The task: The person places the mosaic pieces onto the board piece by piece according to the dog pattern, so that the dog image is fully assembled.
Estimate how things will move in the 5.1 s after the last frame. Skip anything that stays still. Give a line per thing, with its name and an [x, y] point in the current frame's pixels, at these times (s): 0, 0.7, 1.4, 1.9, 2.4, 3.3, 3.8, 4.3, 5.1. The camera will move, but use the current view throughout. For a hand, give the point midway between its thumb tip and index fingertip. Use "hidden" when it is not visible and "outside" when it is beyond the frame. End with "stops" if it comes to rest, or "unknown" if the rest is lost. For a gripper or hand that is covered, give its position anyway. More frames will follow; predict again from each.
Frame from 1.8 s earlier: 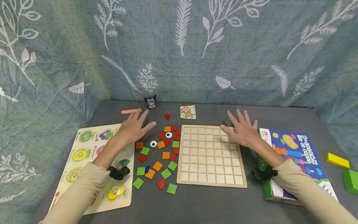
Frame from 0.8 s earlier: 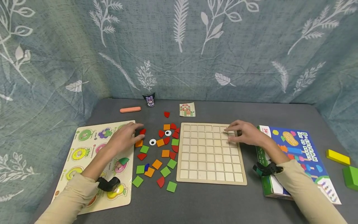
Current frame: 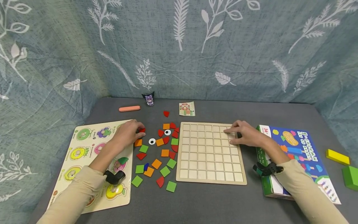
red quarter-circle tile: [143, 131] [142, 129] [179, 121] [195, 127] stops
left hand: [139, 131] [139, 129] [173, 121] [189, 125] [189, 125] [190, 128] [168, 117] [159, 121] [160, 127]

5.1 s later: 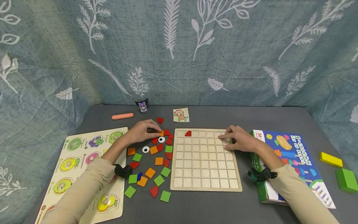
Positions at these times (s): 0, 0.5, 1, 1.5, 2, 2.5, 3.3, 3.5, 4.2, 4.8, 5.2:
orange square tile: [161, 133] [160, 130] [160, 129] [172, 126] [193, 133] stops
left hand: [154, 133] [154, 130] [154, 130] [165, 127] [186, 133] [189, 135] [169, 119] [156, 119] [157, 121] [158, 122] [161, 121]

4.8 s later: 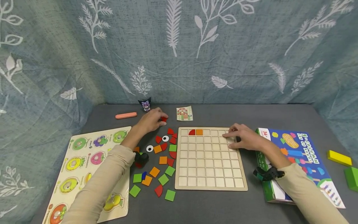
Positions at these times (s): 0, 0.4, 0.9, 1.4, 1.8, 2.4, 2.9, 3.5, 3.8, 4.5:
red quarter-circle tile: [164, 119] [167, 119] [187, 124] [208, 129] [208, 133] stops
left hand: [161, 121] [164, 120] [194, 123] [202, 128] [202, 132] [199, 134] [154, 140] [153, 141] [155, 139] [153, 137]

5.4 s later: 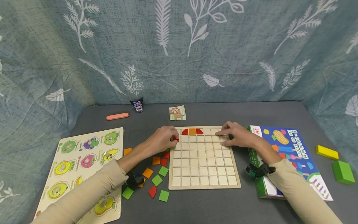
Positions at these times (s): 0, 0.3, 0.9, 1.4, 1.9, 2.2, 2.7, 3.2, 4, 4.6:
green square tile: [167, 149] [167, 149] [167, 149] [167, 149] [164, 147] [164, 147] [165, 140] [176, 147] stops
left hand: [171, 140] [173, 140] [161, 149] [158, 149] [156, 148] [157, 147] [159, 140] [170, 146] [172, 147] [169, 146]

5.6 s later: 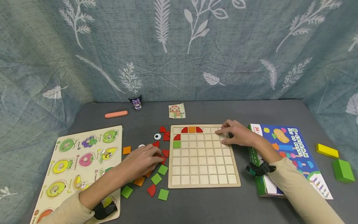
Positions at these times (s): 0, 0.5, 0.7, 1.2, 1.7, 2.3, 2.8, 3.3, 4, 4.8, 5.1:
red quarter-circle tile: [163, 161] [163, 160] [162, 160] hidden hidden [175, 150] stops
left hand: [155, 160] [156, 161] [155, 162] [157, 160] [163, 154] [171, 151] [171, 155] [170, 153] [145, 146] [138, 150] [137, 151]

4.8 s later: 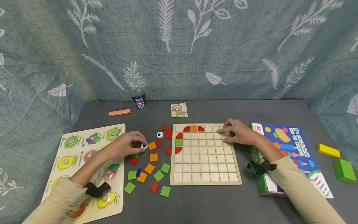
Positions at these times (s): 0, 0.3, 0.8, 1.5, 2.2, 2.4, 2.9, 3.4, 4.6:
round white eye tile: [144, 146] [144, 145] [144, 144] [183, 136] [187, 136] stops
left hand: [141, 148] [139, 148] [139, 146] [177, 137] [181, 138] [180, 138] [153, 127] [152, 133] [155, 135]

